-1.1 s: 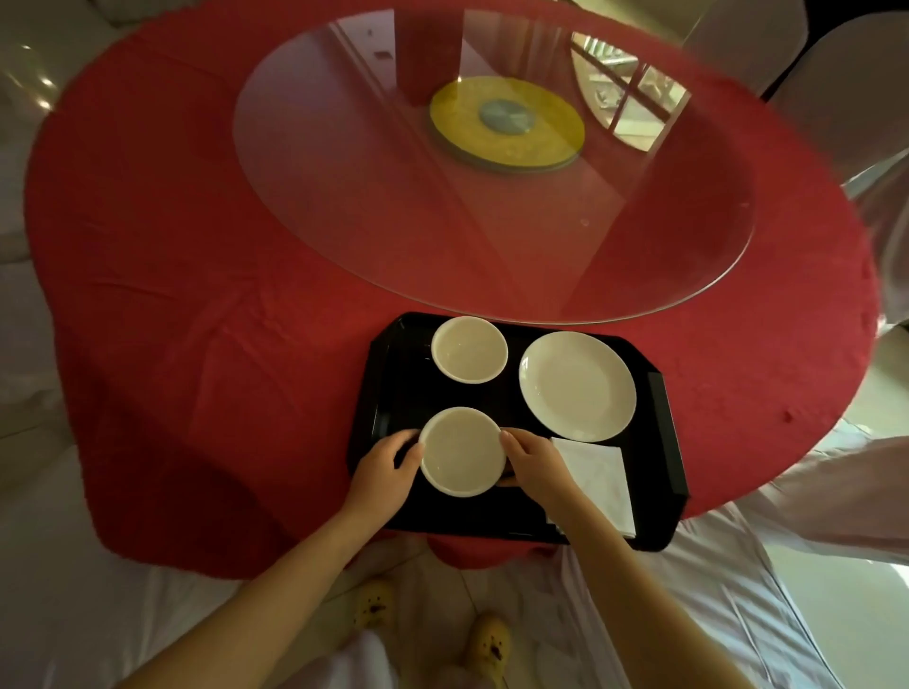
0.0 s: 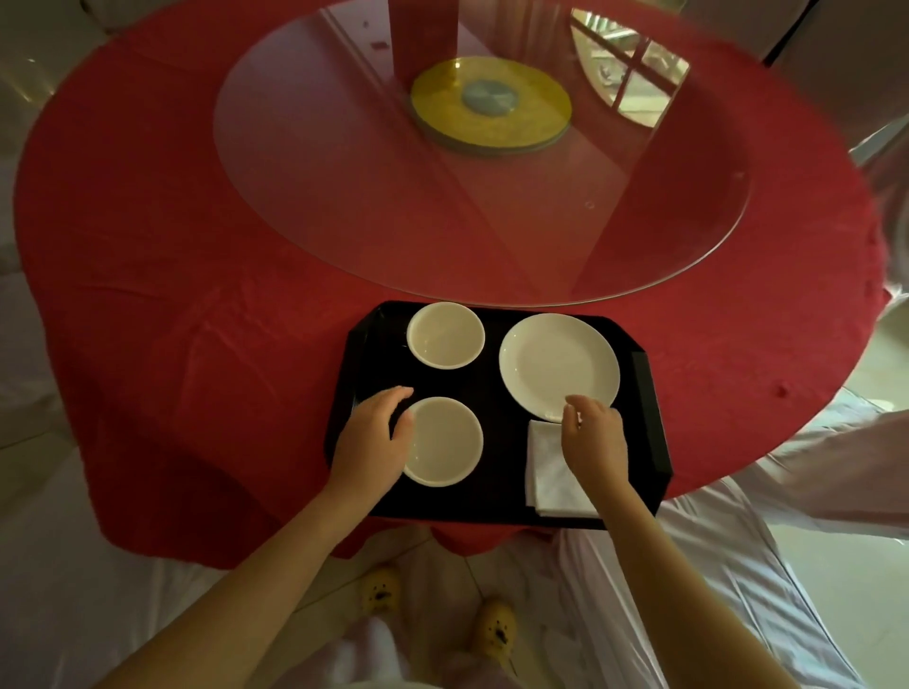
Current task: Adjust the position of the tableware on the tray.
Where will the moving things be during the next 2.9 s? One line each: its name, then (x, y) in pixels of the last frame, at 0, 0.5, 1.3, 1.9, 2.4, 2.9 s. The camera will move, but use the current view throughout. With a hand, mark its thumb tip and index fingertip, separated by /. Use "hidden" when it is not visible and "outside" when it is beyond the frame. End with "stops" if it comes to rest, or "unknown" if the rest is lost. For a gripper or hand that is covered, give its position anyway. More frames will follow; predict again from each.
left hand: (409, 406)/(410, 379) (542, 500)/(536, 452) (549, 442)/(521, 399) (542, 438)/(526, 401) (539, 470)/(522, 419) (540, 481)/(518, 431)
right hand: (572, 407)/(569, 397) (607, 465)/(609, 447) (604, 425)/(601, 401) (607, 433)/(606, 398) (597, 473)/(595, 438) (594, 473)/(592, 437)

